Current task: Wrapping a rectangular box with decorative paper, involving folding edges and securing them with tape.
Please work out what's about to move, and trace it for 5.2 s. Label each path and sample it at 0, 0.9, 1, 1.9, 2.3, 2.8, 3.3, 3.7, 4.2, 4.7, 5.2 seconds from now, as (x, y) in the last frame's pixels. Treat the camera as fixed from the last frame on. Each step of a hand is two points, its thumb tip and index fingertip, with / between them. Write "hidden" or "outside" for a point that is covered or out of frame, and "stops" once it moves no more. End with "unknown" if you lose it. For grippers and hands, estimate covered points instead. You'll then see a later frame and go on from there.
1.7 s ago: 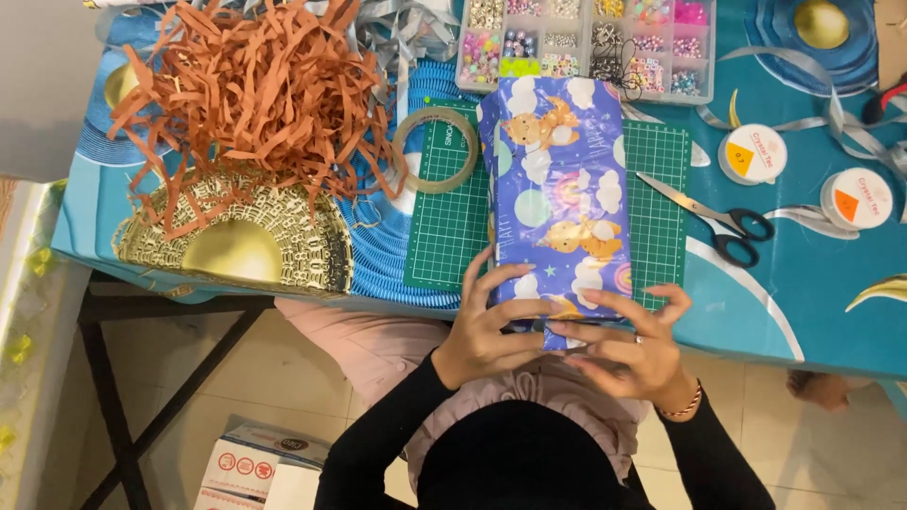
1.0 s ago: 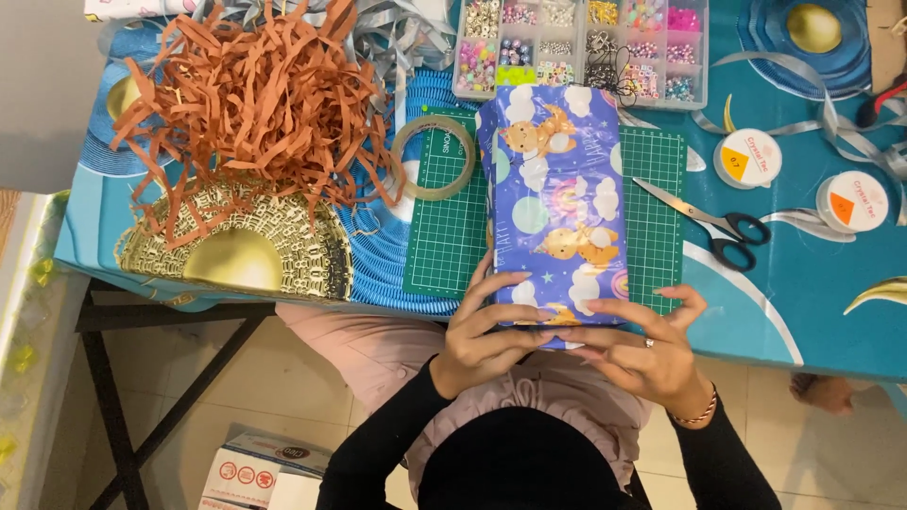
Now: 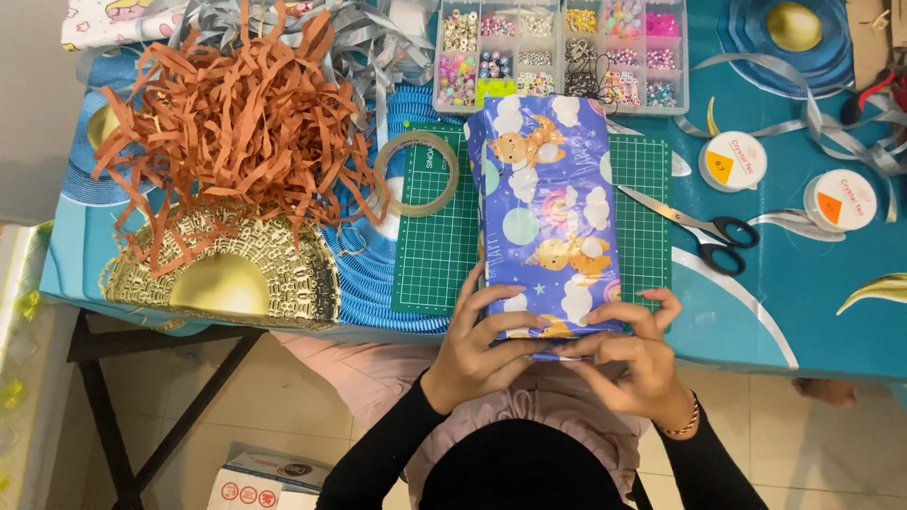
left hand: (540, 349)/(542, 343) (535, 335)/(543, 337) (544, 331)/(550, 330) (558, 330)/(551, 325) (554, 331)/(549, 329) (551, 332)/(558, 334) (560, 329)/(564, 337) (562, 329)/(566, 332) (558, 329)/(565, 321) stops
right hand: (572, 355)/(600, 360) (555, 343)/(639, 392) (558, 340)/(631, 393) (582, 436)/(572, 349) (574, 415)/(565, 340) (575, 410)/(563, 343) (576, 407)/(561, 342) (573, 407)/(558, 345) (570, 394)/(568, 352) (575, 379)/(567, 340) (581, 392)/(578, 341)

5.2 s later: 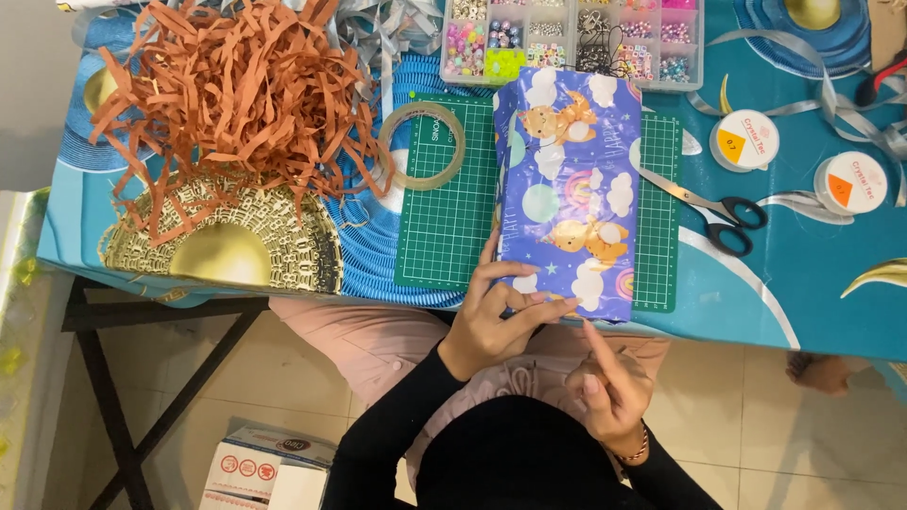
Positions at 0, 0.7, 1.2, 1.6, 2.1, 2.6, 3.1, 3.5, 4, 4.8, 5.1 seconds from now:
box in purple cartoon wrapping paper: (567, 203) (565, 205) (591, 230) (587, 311) (579, 327) (576, 329) (584, 331) (590, 325) (588, 327) (554, 318) (559, 319)
left hand: (563, 304)/(570, 301) (500, 275)/(468, 207) (517, 319)/(473, 282) (522, 351)/(459, 313) (518, 372)/(504, 234) (530, 359)/(453, 251) (542, 356)/(462, 266) (543, 354)/(462, 269) (525, 343)/(460, 333) (523, 352)/(521, 319) (510, 376)/(531, 322)
right hand: (586, 372)/(584, 322) (649, 288)/(653, 219) (611, 328)/(678, 294) (672, 261)/(672, 225) (657, 366)/(641, 235) (654, 214)/(793, 195) (712, 269)/(676, 54) (812, 207)/(660, 30) (676, 284)/(694, 267) (652, 365)/(611, 321) (633, 364)/(604, 317)

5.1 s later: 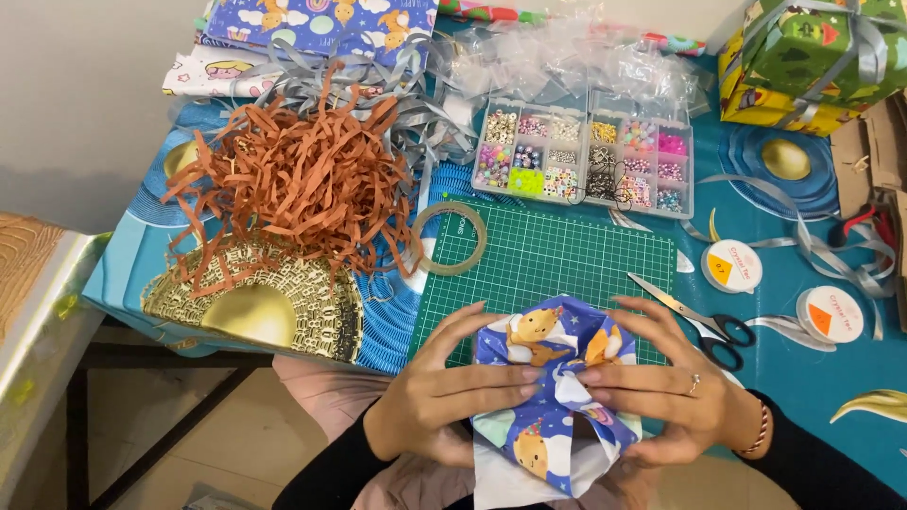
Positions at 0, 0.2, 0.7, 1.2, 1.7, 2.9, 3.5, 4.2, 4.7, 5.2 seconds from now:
box in purple cartoon wrapping paper: (556, 391) (566, 396) (543, 408) (542, 410) (570, 417) (565, 385) (560, 397) (561, 389) (565, 380) (560, 377)
left hand: (508, 442)/(532, 390) (516, 432)/(542, 393) (517, 437)/(539, 409) (520, 438)/(538, 402) (525, 431)/(554, 404) (515, 422)/(548, 397) (526, 439)/(538, 374) (543, 438)/(569, 392) (543, 414)/(549, 393) (548, 439)/(526, 372)
right hand: (619, 442)/(595, 395) (681, 421)/(643, 390) (594, 401)/(596, 330) (603, 383)/(599, 335) (625, 365)/(564, 322) (631, 425)/(617, 398) (604, 453)/(583, 398) (621, 433)/(604, 419) (614, 426)/(623, 418) (601, 426)/(597, 404)

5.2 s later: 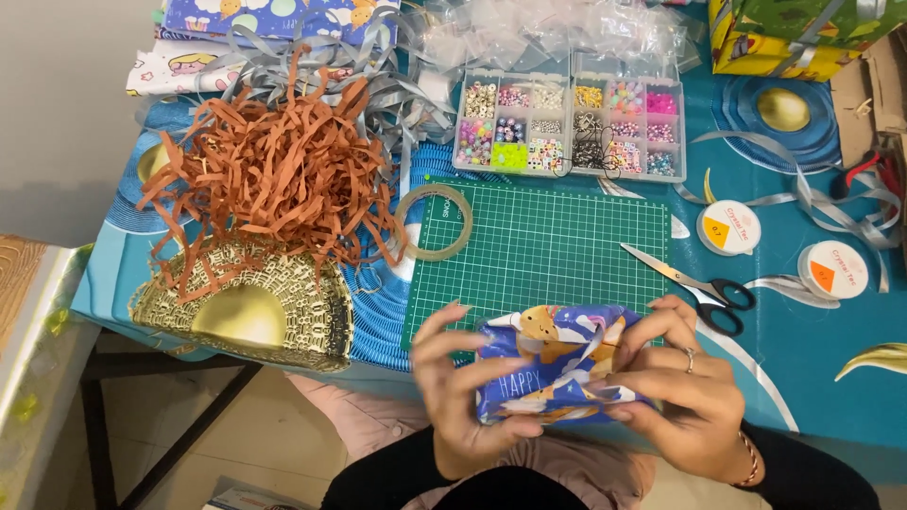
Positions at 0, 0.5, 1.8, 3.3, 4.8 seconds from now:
box in purple cartoon wrapping paper: (556, 366) (557, 368) (563, 351) (566, 347) (566, 359)
left hand: (544, 433)/(519, 363) (527, 443)/(515, 413) (536, 373)/(472, 301) (525, 341)/(546, 291) (543, 344)/(540, 306)
right hand: (601, 412)/(597, 389) (601, 421)/(594, 415) (602, 372)/(654, 311) (600, 360)/(592, 296) (619, 334)/(616, 323)

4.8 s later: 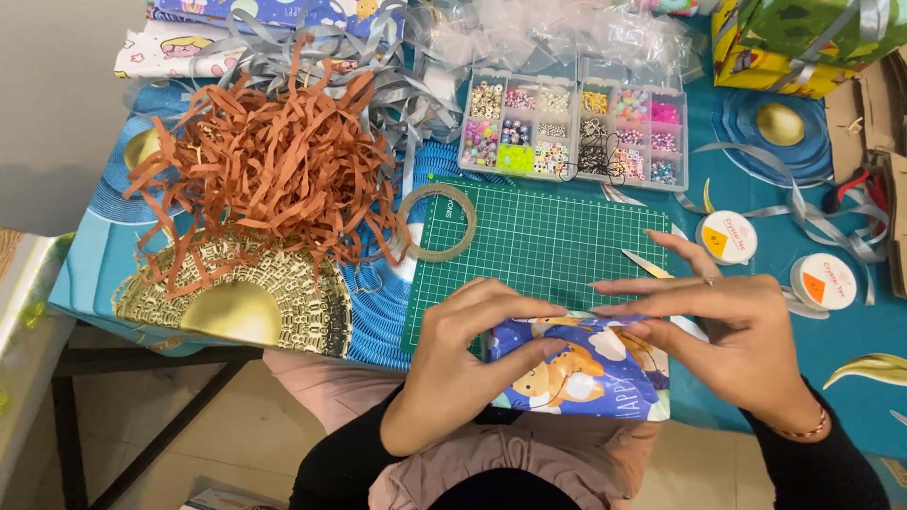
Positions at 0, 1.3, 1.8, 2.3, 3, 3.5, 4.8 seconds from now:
box in purple cartoon wrapping paper: (578, 367) (582, 357) (588, 352) (592, 354) (577, 341) (514, 252) (565, 290)
left hand: (556, 351)/(555, 312) (548, 363)/(579, 358) (549, 403)/(582, 347) (565, 398)/(600, 381) (555, 384)/(586, 373) (427, 237)/(419, 208) (523, 351)/(526, 341)
right hand: (631, 342)/(629, 331) (623, 378)/(599, 364) (619, 359)/(608, 354) (670, 364)/(667, 380) (698, 374)/(630, 301) (615, 365)/(657, 271) (622, 260)/(608, 209)

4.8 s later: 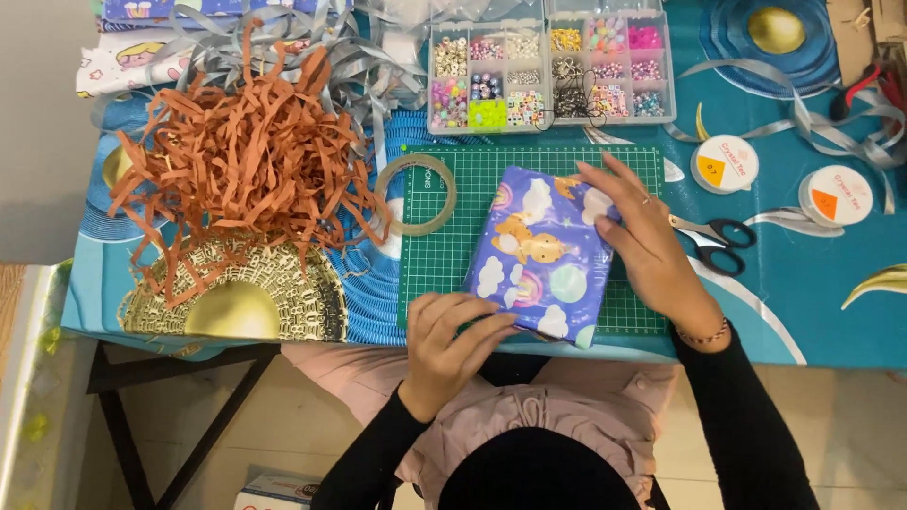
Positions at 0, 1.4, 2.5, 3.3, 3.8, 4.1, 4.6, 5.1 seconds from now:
left hand: (512, 324)/(512, 313) (555, 359)/(544, 334) (540, 360)/(532, 354) (537, 348)/(534, 341) (540, 345)/(536, 342) (546, 331)/(537, 336) (541, 332)/(537, 329) (545, 336)/(539, 329)
right hand: (601, 214)/(579, 162) (545, 343)/(557, 340) (544, 350)/(553, 353) (560, 361)/(550, 346) (561, 350)/(561, 352) (559, 333)/(565, 342) (551, 346)/(559, 347) (552, 334)/(555, 338)

